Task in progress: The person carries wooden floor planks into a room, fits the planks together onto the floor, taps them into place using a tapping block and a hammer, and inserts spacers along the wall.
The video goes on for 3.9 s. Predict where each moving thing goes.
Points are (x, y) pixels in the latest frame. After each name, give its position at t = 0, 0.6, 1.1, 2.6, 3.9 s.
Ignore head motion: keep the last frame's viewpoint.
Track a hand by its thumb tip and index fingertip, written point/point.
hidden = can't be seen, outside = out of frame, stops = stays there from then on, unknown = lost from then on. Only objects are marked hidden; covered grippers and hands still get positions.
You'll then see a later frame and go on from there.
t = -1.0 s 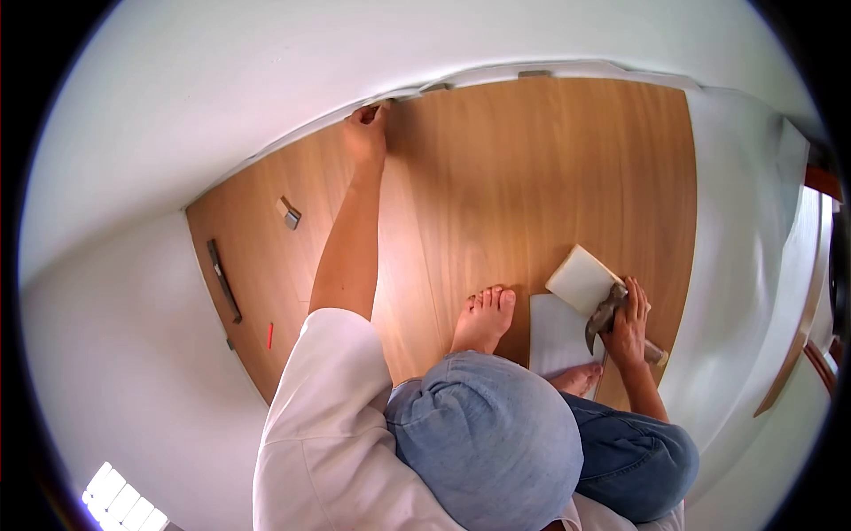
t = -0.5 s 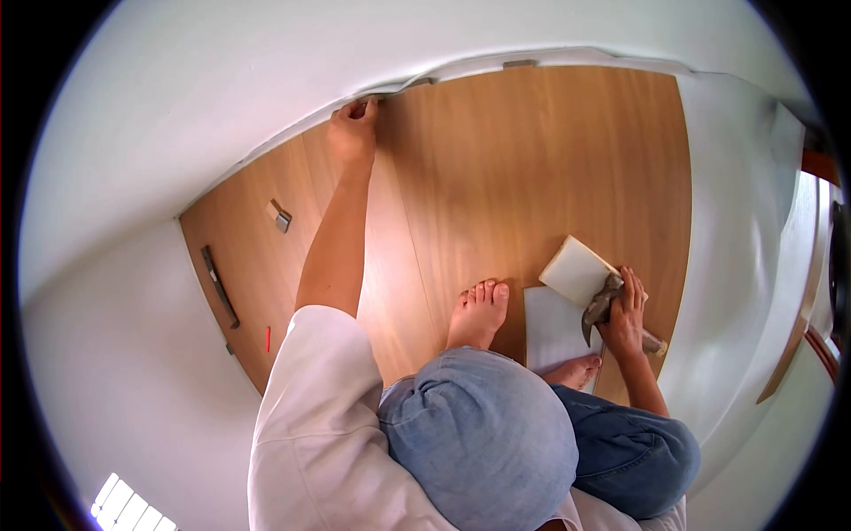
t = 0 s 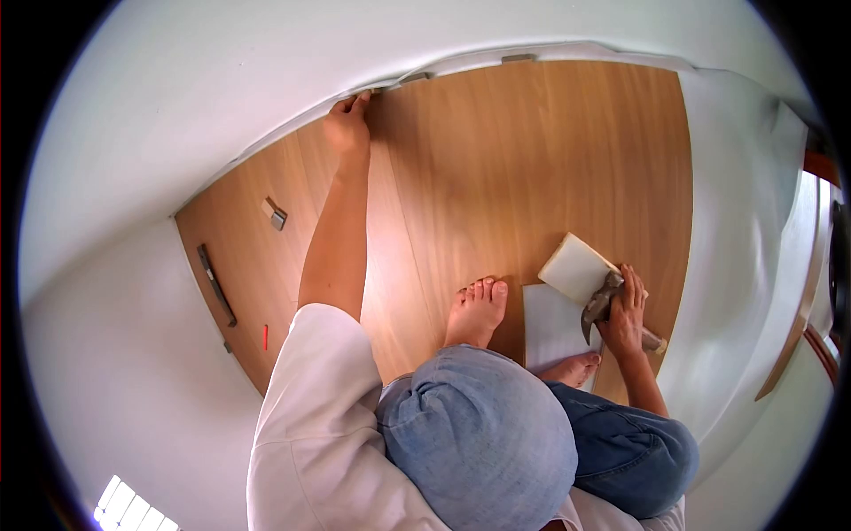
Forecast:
claw hammer: (613, 309) (613, 311) (612, 309) outside (346, 444)
white tapping block: (577, 269) (577, 270) (578, 271) outside (359, 451)
left hand: (366, 92)/(359, 100) (387, 104)/(377, 103) (454, 102)/(439, 78) unknown
right hand: (604, 312)/(614, 292) (603, 313)/(615, 296) (601, 317)/(615, 300) outside (348, 447)/(337, 438)

